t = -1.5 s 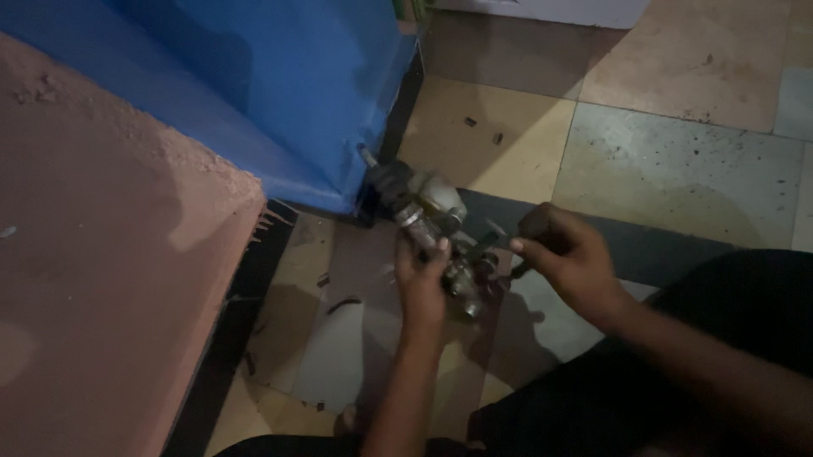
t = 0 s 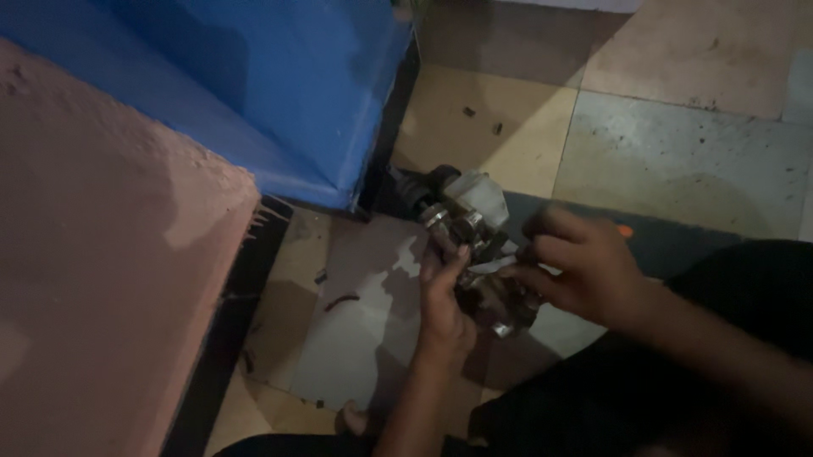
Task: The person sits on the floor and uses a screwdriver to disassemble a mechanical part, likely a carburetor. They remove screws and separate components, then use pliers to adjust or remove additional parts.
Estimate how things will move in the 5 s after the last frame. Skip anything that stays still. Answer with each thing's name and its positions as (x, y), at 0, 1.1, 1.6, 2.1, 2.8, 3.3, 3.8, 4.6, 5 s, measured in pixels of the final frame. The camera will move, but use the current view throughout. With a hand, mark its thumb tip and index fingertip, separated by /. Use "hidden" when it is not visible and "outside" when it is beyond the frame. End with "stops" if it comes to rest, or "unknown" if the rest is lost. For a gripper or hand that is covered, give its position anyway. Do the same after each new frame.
metal master cylinder with plastic reservoir: (470, 245) (471, 243) (488, 265) (505, 279) (476, 262) (487, 265) (458, 270) (483, 287) (486, 288)
orange-handled utility knife: (540, 254) (548, 252) (555, 269) (557, 239) (526, 211) (537, 206) (523, 244) (537, 245) (530, 244)
left hand: (463, 251)/(461, 221) (471, 242)/(472, 212) (472, 251)/(478, 233) (442, 228)/(489, 240) (438, 207)/(459, 220) (457, 234)/(458, 215) (383, 232)/(414, 218) (415, 256)/(434, 232) (400, 257)/(442, 228)
right hand: (514, 281)/(545, 263) (532, 277)/(565, 251) (545, 278)/(524, 237) (545, 227)/(537, 216) (527, 214)/(531, 218) (528, 204)/(527, 207) (522, 245)/(520, 246) (522, 260)/(543, 247) (512, 254)/(531, 246)

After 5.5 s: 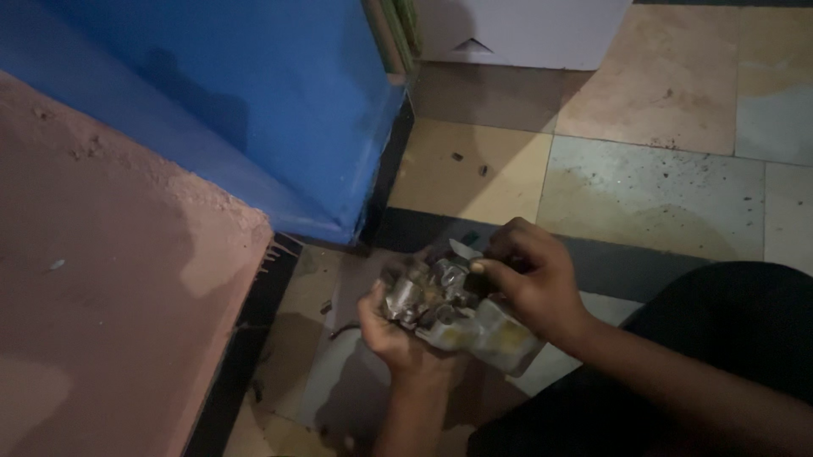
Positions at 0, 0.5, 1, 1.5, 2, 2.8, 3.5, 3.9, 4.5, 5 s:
metal master cylinder with plastic reservoir: (452, 308) (450, 307) (451, 308) (441, 315) (438, 322) (453, 328) (456, 324) (429, 327) (434, 338) (435, 339)
orange-handled utility knife: (486, 260) (483, 270) (486, 262) (586, 164) (534, 235) (528, 250) (501, 280) (485, 297) (490, 303) (494, 308)
left hand: (374, 283)/(410, 255) (381, 295)/(416, 270) (381, 285)/(417, 262) (354, 296)/(387, 262) (416, 321)/(415, 272) (467, 333)/(451, 278) (446, 321)/(443, 272) (397, 310)/(412, 265) (398, 308)/(421, 279) (402, 311)/(424, 280)
right hand: (478, 271)/(495, 265) (476, 280)/(494, 272) (489, 266)/(502, 263) (582, 171)/(582, 182) (534, 243)/(538, 242) (525, 255)/(530, 265) (498, 283)/(502, 285) (499, 332)/(480, 308) (505, 369)/(509, 358) (515, 369)/(512, 315)

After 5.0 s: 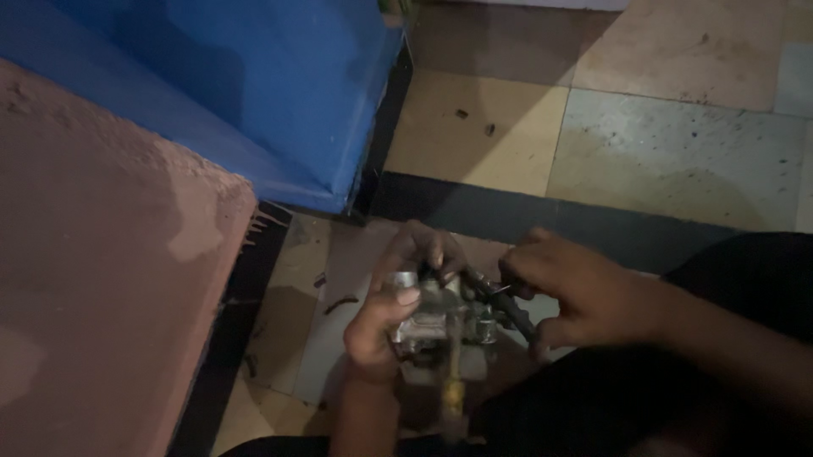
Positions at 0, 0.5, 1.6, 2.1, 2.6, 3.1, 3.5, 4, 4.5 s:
metal master cylinder with plastic reservoir: (445, 324) (440, 322) (437, 319) (455, 327) (444, 317) (438, 307) (453, 311) (466, 302) (477, 307)
orange-handled utility knife: (508, 288) (520, 331) (542, 301) (584, 253) (507, 255) (527, 225) (501, 254) (502, 247) (501, 246)
left hand: (410, 298)/(434, 261) (401, 293)/(422, 261) (398, 297)/(424, 271) (403, 244)/(440, 243) (409, 226)/(457, 252) (415, 242)/(437, 242) (422, 252)/(450, 257) (436, 260)/(417, 221) (446, 270)/(417, 222)
right hand: (530, 354)/(528, 295) (512, 345)/(541, 321) (532, 314)/(561, 285) (527, 305)/(533, 283) (497, 257)/(507, 261) (528, 216)/(520, 239) (501, 257)/(500, 265) (498, 248)/(498, 264) (501, 246)/(504, 265)

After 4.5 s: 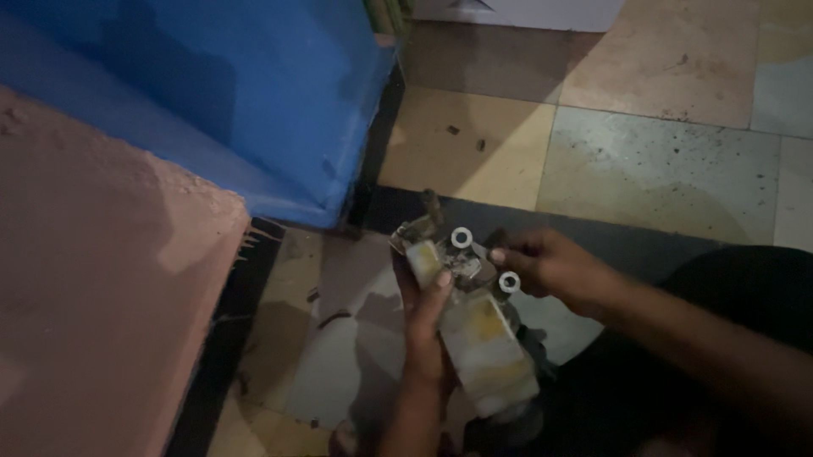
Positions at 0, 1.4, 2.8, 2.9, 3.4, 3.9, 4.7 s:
metal master cylinder with plastic reservoir: (474, 317) (477, 316) (475, 305) (477, 307) (456, 315) (477, 326) (463, 343)
orange-handled utility knife: (495, 256) (499, 243) (496, 240) (503, 230) (508, 263) (513, 251) (598, 189)
left hand: (443, 281)/(412, 234) (446, 276)/(397, 234) (448, 271)/(411, 221) (445, 271)/(402, 226) (407, 264)/(423, 237) (441, 272)/(419, 225) (448, 299)/(398, 257)
right hand: (495, 257)/(499, 275) (494, 241)/(496, 264) (495, 235)/(494, 255) (506, 230)/(493, 239) (504, 266)/(508, 284) (519, 252)/(525, 262) (589, 134)/(587, 163)

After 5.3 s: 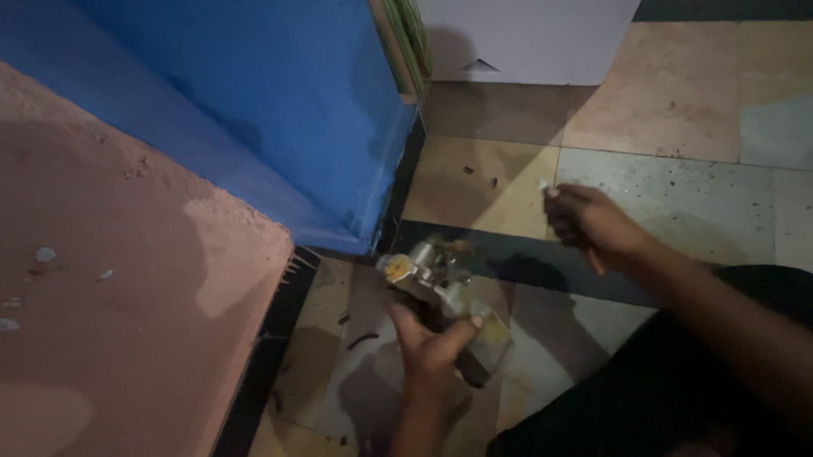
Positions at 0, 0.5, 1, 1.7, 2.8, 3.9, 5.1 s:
metal master cylinder with plastic reservoir: (448, 305) (448, 306) (456, 309) (458, 297) (445, 298) (454, 291) (466, 293)
orange-handled utility knife: (572, 228) (534, 250) (590, 226) (508, 272) (523, 260) (565, 256) (576, 264)
left hand: (472, 324)/(423, 273) (464, 332)/(411, 267) (465, 332)/(415, 264) (472, 322)/(442, 275) (446, 311)/(418, 237) (452, 295)/(431, 236) (467, 303)/(444, 241)
right hand: (550, 189)/(548, 211) (525, 228)/(510, 245) (574, 168)/(577, 220) (503, 263)/(501, 277) (525, 275)/(505, 264) (523, 288)/(499, 273) (540, 275)/(518, 267)

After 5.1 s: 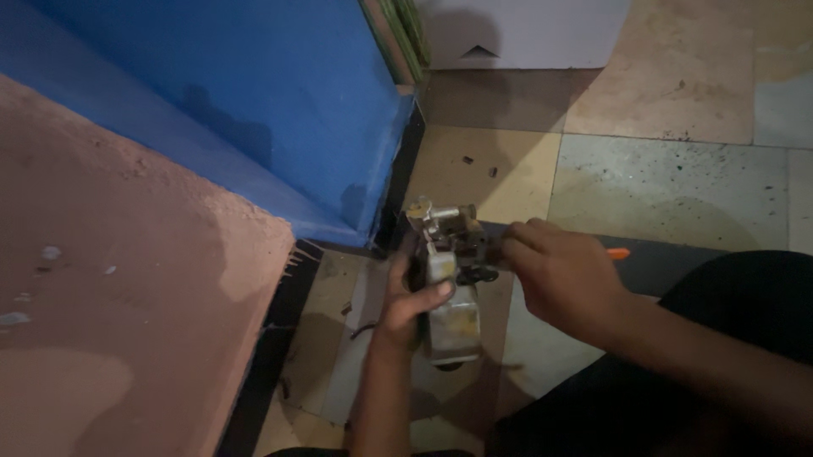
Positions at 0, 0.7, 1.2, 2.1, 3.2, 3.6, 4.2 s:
orange-handled utility knife: (556, 254) (553, 259) (518, 255) (518, 252) (538, 215) (549, 246) (549, 251)
left hand: (445, 292)/(430, 230) (442, 289)/(439, 226) (441, 289)/(431, 221) (440, 287)/(436, 225) (443, 283)/(429, 220) (452, 285)/(435, 223) (461, 288)/(441, 221)
right hand: (520, 265)/(498, 257) (517, 287)/(489, 270) (505, 271)/(499, 261) (511, 254)/(504, 258) (538, 221)/(522, 198) (495, 266)/(474, 265) (492, 271)/(482, 264)

